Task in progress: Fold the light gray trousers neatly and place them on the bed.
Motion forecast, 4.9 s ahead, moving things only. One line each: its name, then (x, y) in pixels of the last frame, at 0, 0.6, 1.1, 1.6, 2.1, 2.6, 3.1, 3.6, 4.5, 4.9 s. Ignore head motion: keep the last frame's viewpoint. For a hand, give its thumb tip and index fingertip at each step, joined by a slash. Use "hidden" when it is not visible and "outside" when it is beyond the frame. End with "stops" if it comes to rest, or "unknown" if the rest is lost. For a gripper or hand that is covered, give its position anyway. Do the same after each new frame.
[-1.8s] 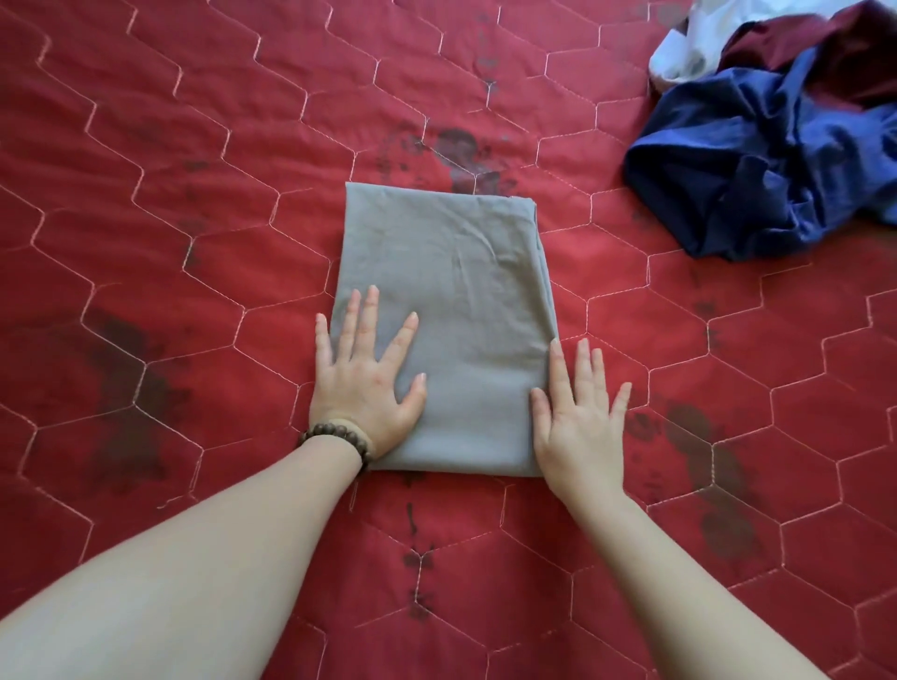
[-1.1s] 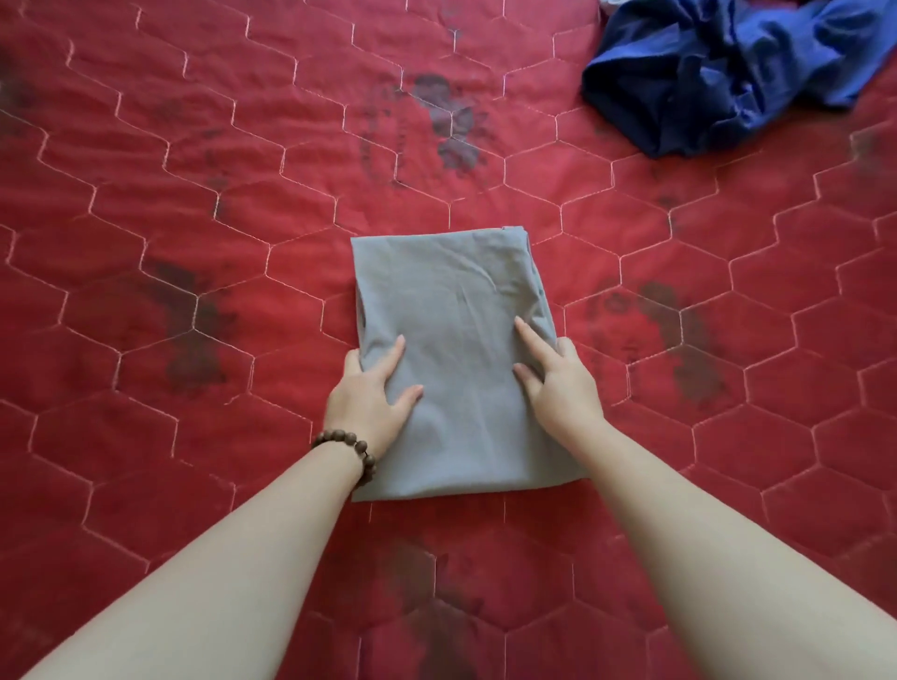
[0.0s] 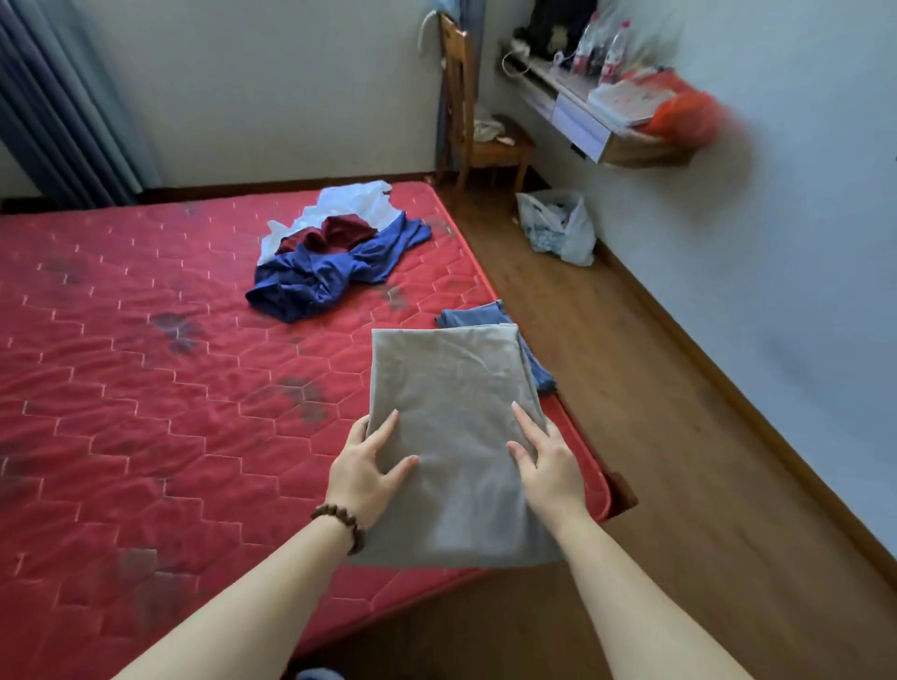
light gray trousers: (451, 442) (540, 353) (527, 322) (498, 354) (495, 349) (491, 350) (495, 349) (490, 353) (490, 349) (492, 345)
left hand: (417, 458)/(395, 411) (517, 364)/(491, 336) (510, 334)/(487, 315) (483, 373)/(468, 352) (480, 366)/(465, 348) (489, 364)/(480, 346) (477, 328)/(467, 319) (465, 319)/(454, 306) (493, 378)/(478, 361) (523, 369)/(499, 351)
right hand: (508, 442)/(513, 404) (580, 349)/(577, 321) (557, 317)/(550, 298) (529, 361)/(521, 342) (526, 355)/(520, 338) (495, 365)/(486, 355) (496, 323)/(492, 314) (493, 316)/(486, 308) (515, 372)/(512, 354) (550, 351)/(545, 336)

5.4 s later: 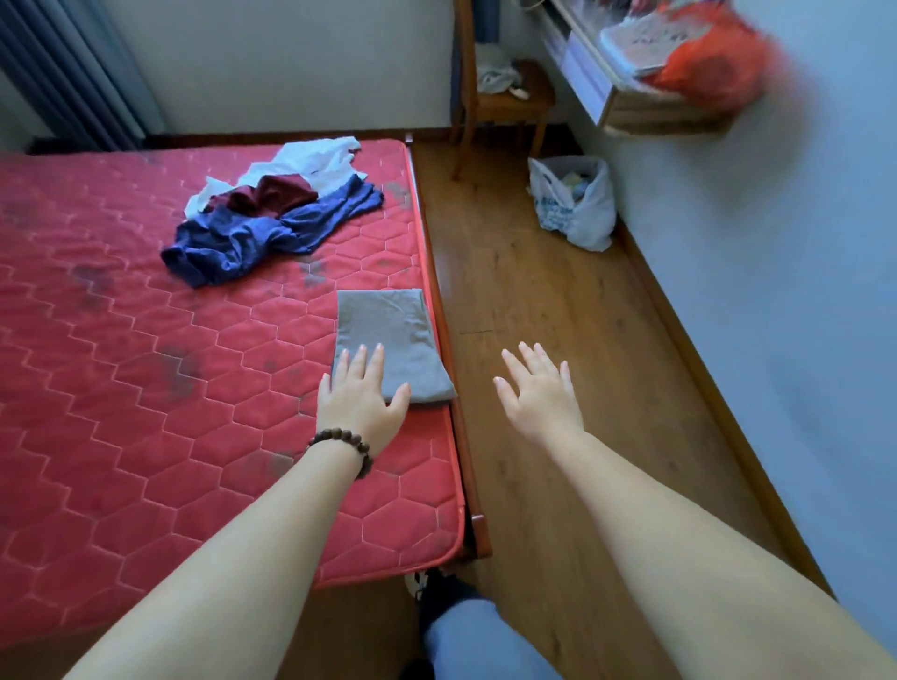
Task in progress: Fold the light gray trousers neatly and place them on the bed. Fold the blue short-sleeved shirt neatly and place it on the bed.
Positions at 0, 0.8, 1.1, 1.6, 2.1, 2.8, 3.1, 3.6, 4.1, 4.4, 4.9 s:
blue short-sleeved shirt: (264, 236) (264, 236) (264, 236) (264, 236) (264, 236) (264, 236) (264, 236) (264, 236) (264, 236) (264, 236) (302, 229)
left hand: (402, 379)/(374, 339) (544, 234)/(516, 213) (542, 185)/(515, 167) (475, 104)/(452, 94) (413, 54)/(389, 48) (373, 70)/(351, 76) (360, 88)/(338, 96) (320, 109)/(299, 120) (275, 184)/(260, 204) (265, 227)/(246, 248) (303, 239)/(289, 248)
right hand: (500, 375)/(507, 346) (622, 232)/(622, 215) (611, 183)/(606, 174) (525, 93)/(523, 90) (450, 38)/(445, 37) (373, 45)/(357, 49) (352, 60)/(337, 67) (314, 81)/(300, 87) (275, 175)/(253, 179) (262, 229)/(223, 227) (288, 229)/(276, 238)

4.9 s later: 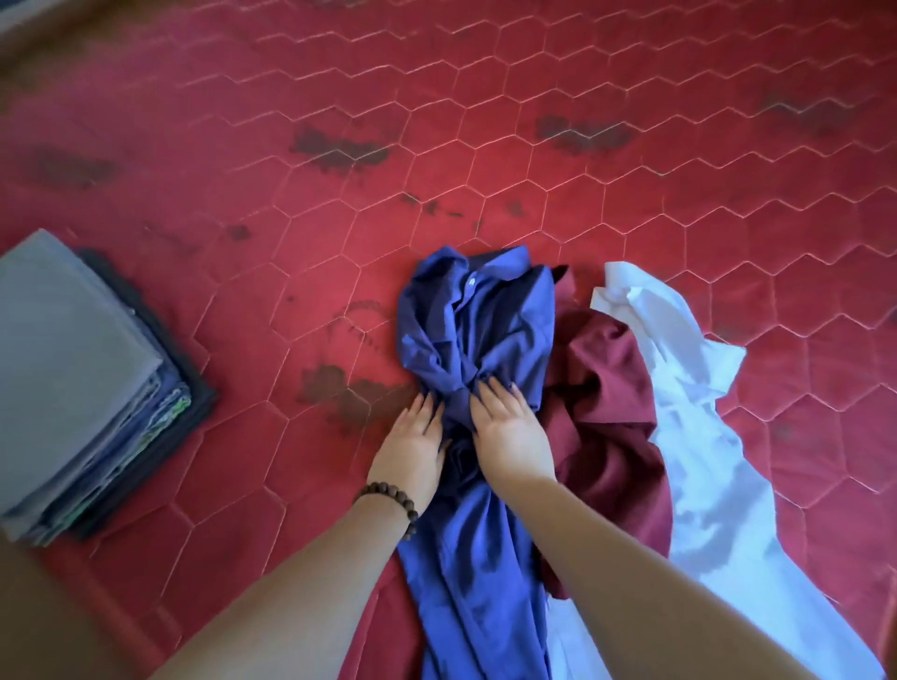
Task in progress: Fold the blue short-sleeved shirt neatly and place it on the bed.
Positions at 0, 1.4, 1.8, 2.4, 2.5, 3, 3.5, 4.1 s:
blue short-sleeved shirt: (469, 449) (390, 664) hidden hidden hidden hidden hidden hidden
left hand: (437, 429)/(437, 389) (272, 472)/(286, 454) unknown
right hand: (479, 417)/(474, 381) (542, 478)/(482, 402) unknown

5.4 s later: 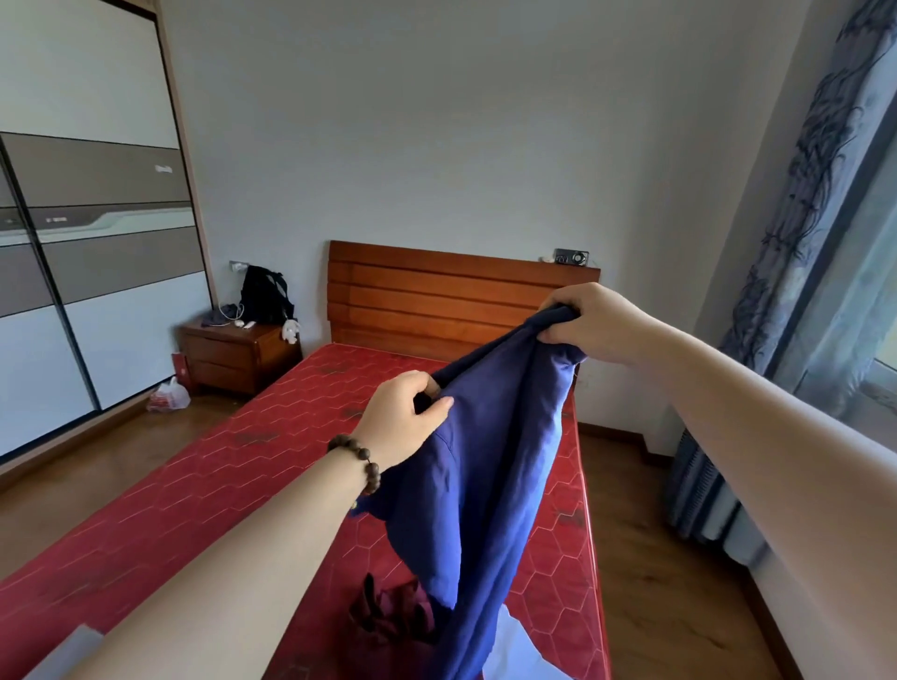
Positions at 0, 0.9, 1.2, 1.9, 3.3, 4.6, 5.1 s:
blue short-sleeved shirt: (484, 477) (353, 544) (139, 582) outside outside (293, 644) (293, 643)
maroon garment: (392, 624) (392, 624) (392, 624) (392, 624) (392, 624) (392, 624) (423, 637)
left hand: (444, 397)/(436, 408) (308, 427)/(247, 445) (123, 503)/(83, 512) outside (139, 587)/(133, 586) (297, 604)/(306, 582) (319, 602)/(324, 575)
right hand: (545, 333)/(537, 329) (418, 358)/(390, 351) (234, 369)/(230, 354) (104, 457)/(108, 416) (310, 562)/(311, 554) (331, 585)/(340, 565) (396, 624)/(398, 596)

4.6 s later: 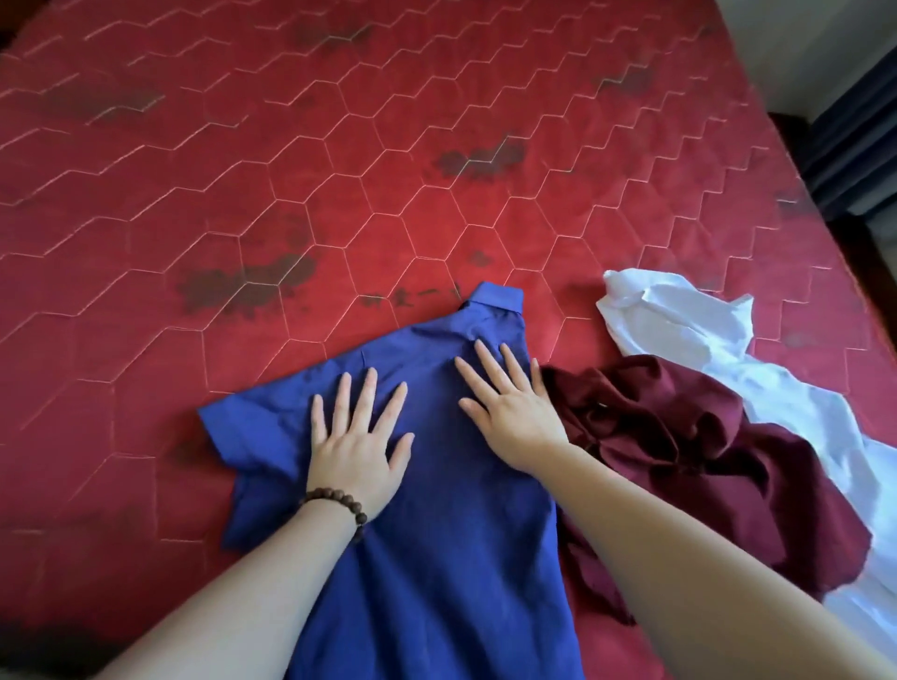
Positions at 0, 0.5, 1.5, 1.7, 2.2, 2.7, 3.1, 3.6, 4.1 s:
blue short-sleeved shirt: (435, 512) (437, 510) (440, 457) (449, 440) (447, 448) (450, 495) (460, 531) (466, 600) (469, 647)
maroon garment: (708, 470) (710, 469) (722, 417) stops
left hand: (405, 442)/(397, 394) (452, 431)/(432, 377) (343, 343)/(312, 350) (370, 303)/(340, 279) (429, 369)/(409, 322) (420, 361)/(403, 315) (419, 502)/(398, 445) (424, 624)/(396, 561) outside/(377, 671)
right hand: (465, 396)/(462, 354) (604, 432)/(588, 386) (505, 316)/(497, 277) (513, 299)/(534, 256) (490, 315)/(499, 282) (484, 467)/(502, 418) (492, 466)/(501, 417) (508, 631)/(518, 567) outside

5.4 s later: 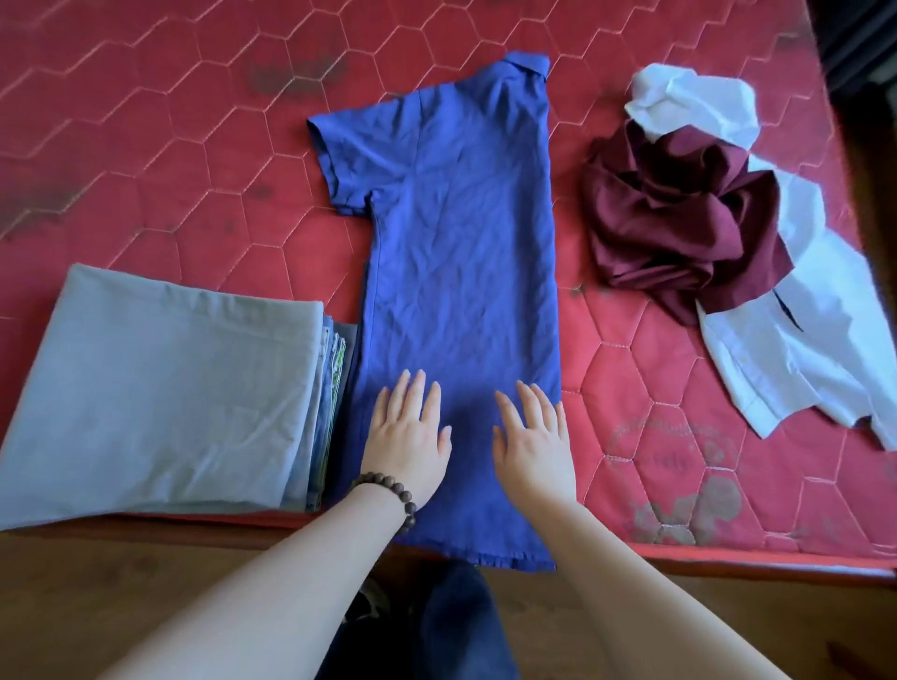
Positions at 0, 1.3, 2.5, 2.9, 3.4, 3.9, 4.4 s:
blue short-sleeved shirt: (460, 301) (464, 235) (469, 245) (468, 241) (475, 239) (473, 222) (478, 213)
left hand: (447, 419)/(434, 374) (423, 202)/(399, 171) (399, 266)/(402, 246) (392, 228)/(391, 174) (401, 223)/(418, 206) (433, 240)/(424, 209) (428, 242)/(427, 209)
right hand: (500, 424)/(502, 390) (437, 174)/(435, 145) (486, 175)/(467, 184) (451, 163)/(469, 161) (428, 113)/(448, 121) (416, 172)/(407, 145) (479, 118)/(492, 87)

